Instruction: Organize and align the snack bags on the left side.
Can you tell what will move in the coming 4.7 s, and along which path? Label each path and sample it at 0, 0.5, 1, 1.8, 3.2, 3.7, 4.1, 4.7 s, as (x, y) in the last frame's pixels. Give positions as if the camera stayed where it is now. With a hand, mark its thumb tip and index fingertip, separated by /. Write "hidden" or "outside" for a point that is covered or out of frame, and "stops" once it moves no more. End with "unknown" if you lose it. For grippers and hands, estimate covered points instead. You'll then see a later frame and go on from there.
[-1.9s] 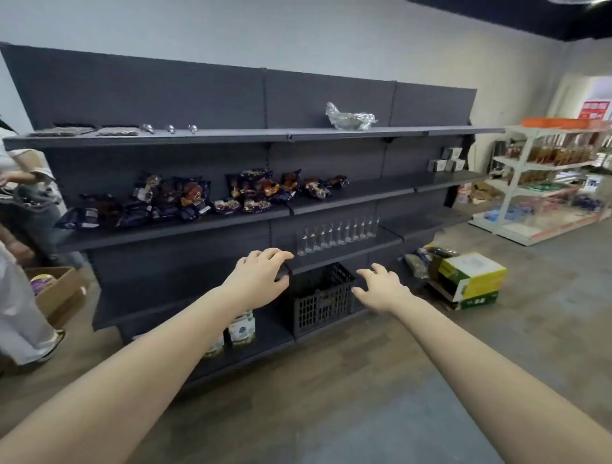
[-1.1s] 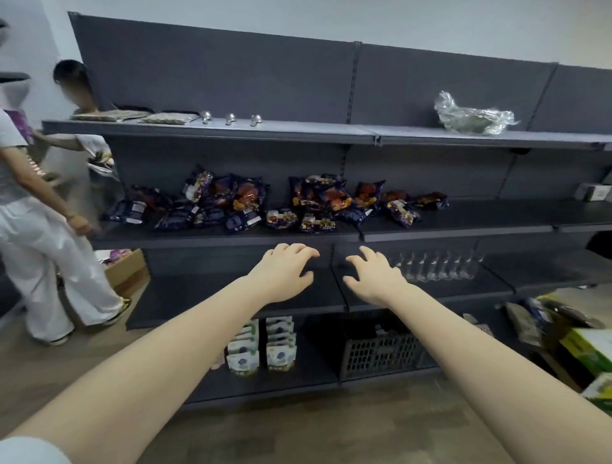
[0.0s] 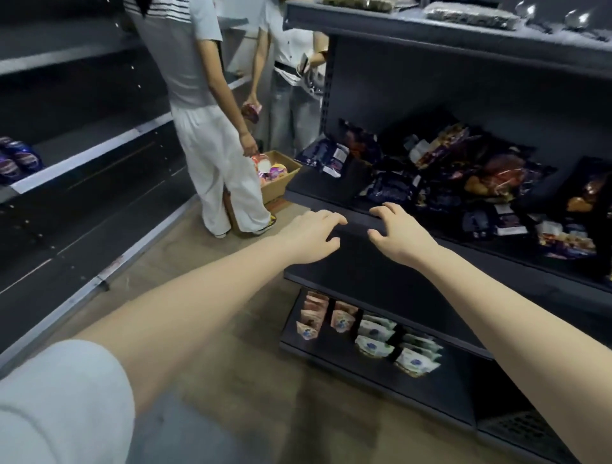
dark blue chip bag: (325, 156) (325, 156) (325, 156) (336, 157) (333, 154) (331, 160) (330, 158) (329, 130)
left hand: (338, 235)/(344, 216) (303, 178)/(305, 164) (300, 142)/(296, 128) (337, 164)/(348, 139) (334, 168)/(334, 136) (331, 172)/(330, 142) (327, 173)/(331, 139) (325, 131)/(320, 113)
right hand: (368, 227)/(371, 206) (331, 162)/(328, 151) (321, 133)/(317, 123) (361, 143)/(361, 132) (329, 166)/(341, 135) (331, 174)/(338, 142) (328, 174)/(338, 145) (338, 114)/(340, 121)

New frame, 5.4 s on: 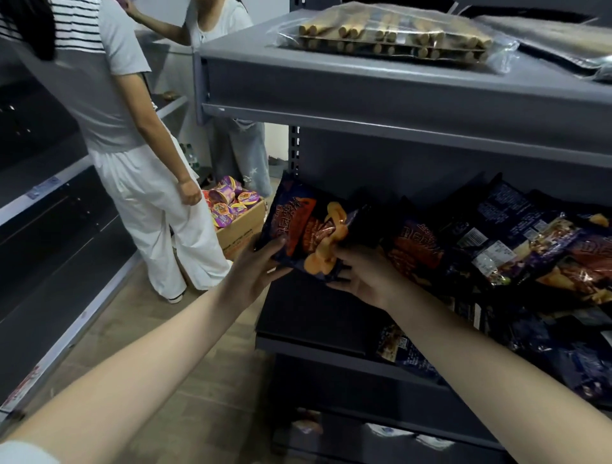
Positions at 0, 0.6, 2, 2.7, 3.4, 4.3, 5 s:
dark blue chip bag: (308, 230) (302, 256) (330, 225) (337, 210) (337, 199) stops
dark blue chip bag: (406, 351) (406, 351) (406, 351) (406, 351) (457, 350) (450, 359) (512, 295)
left hand: (284, 240)/(283, 230) (294, 246)/(290, 194) (317, 252)/(338, 196) (325, 245)/(344, 191) (441, 372)/(459, 291) (420, 388)/(459, 310) (441, 314)/(474, 228)
right hand: (326, 249)/(320, 244) (315, 257)/(338, 206) (349, 281)/(345, 241) (372, 290)/(369, 265) (457, 322)/(460, 300) (426, 360)/(453, 322) (492, 276)/(487, 252)

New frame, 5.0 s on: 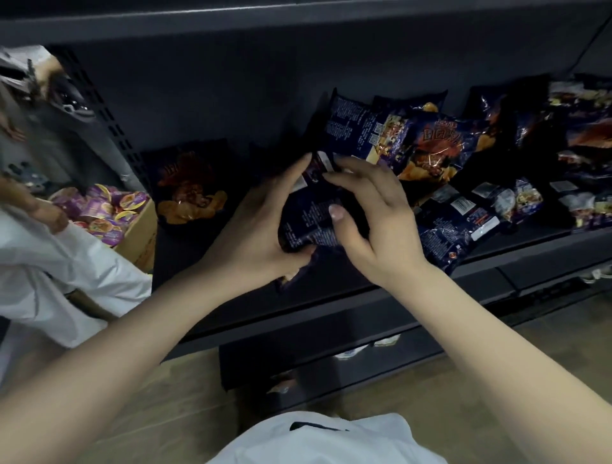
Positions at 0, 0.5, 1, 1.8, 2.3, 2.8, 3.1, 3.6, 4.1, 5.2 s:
dark blue chip bag: (312, 212) (229, 200) (150, 255) (132, 215) (162, 237) (173, 210) (182, 210) (182, 208) (182, 206) (174, 204)
dark blue chip bag: (282, 194) (282, 194) (282, 194) (282, 194) (282, 194) (282, 194) (282, 194) (282, 194) (282, 194) (307, 211)
left hand: (314, 249)/(306, 154) (226, 206)/(195, 169) unknown
right hand: (333, 196)/(329, 173) (246, 157)/(243, 114) (176, 214)/(176, 180) (175, 239)/(179, 214) (165, 248)/(166, 152) (187, 217)/(210, 150) (193, 233)/(205, 161) (205, 240)/(195, 185) (204, 245)/(198, 183) (308, 219)/(305, 177)

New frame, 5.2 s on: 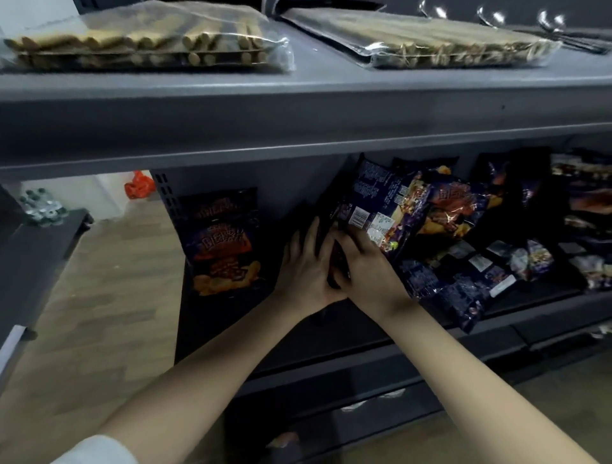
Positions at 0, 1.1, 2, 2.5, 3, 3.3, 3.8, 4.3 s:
dark blue chip bag: (335, 260) (296, 228) (192, 384) (214, 319) (239, 293) (245, 301) (238, 279) (230, 273)
left hand: (354, 285)/(332, 227) (300, 229)/(282, 191) (154, 365)/(178, 363) (209, 338)/(118, 292) (211, 298)/(201, 282) (232, 292)/(235, 258) (238, 327)/(224, 264) (238, 314)/(220, 276)
right hand: (334, 267)/(333, 228) (351, 194)/(340, 182) (227, 441)/(156, 374) (230, 314)/(197, 258) (258, 287)/(270, 238) (256, 314)/(262, 243) (231, 296)/(251, 256) (239, 305)/(246, 259)

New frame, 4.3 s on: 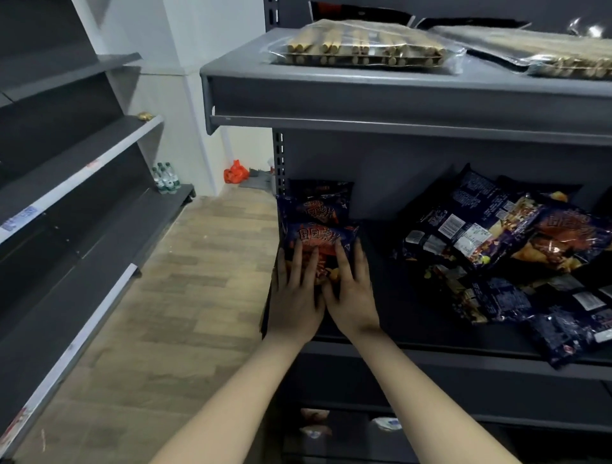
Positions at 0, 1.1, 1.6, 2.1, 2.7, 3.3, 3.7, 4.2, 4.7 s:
dark blue chip bag: (480, 218) (480, 218) (480, 218) (480, 218) (493, 222) (473, 215) (389, 232) (324, 302) (324, 272)
left hand: (322, 284)/(314, 248) (323, 284)/(313, 248) (326, 285)/(312, 247) (396, 252)/(386, 205) (517, 262)/(482, 208) (482, 238)/(461, 203) (410, 252)/(403, 238) (325, 306)/(316, 276) (330, 314)/(329, 252)
right hand: (324, 277)/(339, 238) (328, 275)/(341, 241) (331, 274)/(341, 238) (425, 226)/(432, 189) (521, 251)/(529, 213) (535, 244)/(538, 198) (470, 222)/(475, 184) (350, 307)/(345, 271) (335, 280)/(359, 253)

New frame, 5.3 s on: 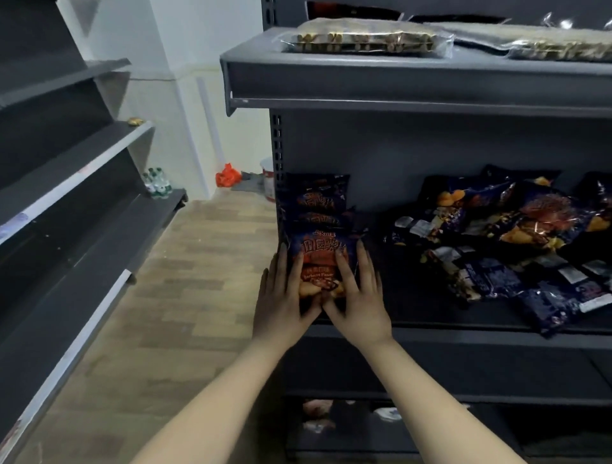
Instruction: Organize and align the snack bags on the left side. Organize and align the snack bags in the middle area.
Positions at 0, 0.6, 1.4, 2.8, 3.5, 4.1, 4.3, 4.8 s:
dark blue chip bag: (322, 263) (323, 262) (304, 264) stops
dark blue chip bag: (418, 227) (418, 227) (418, 227) (440, 213) (440, 250) (439, 210) (414, 198) (379, 206)
left hand: (326, 293)/(300, 249) (321, 295)/(295, 248) (395, 250)/(388, 202) (434, 215)/(432, 197) (423, 205)/(415, 201) (430, 223)/(394, 188) (425, 247)/(403, 217) (421, 267)/(394, 247)
right hand: (321, 294)/(339, 249) (316, 295)/(345, 246) (395, 244)/(411, 207) (458, 249)/(469, 214) (464, 253)/(456, 226) (448, 217)/(457, 196) (429, 207)/(441, 188) (398, 208)/(401, 197)

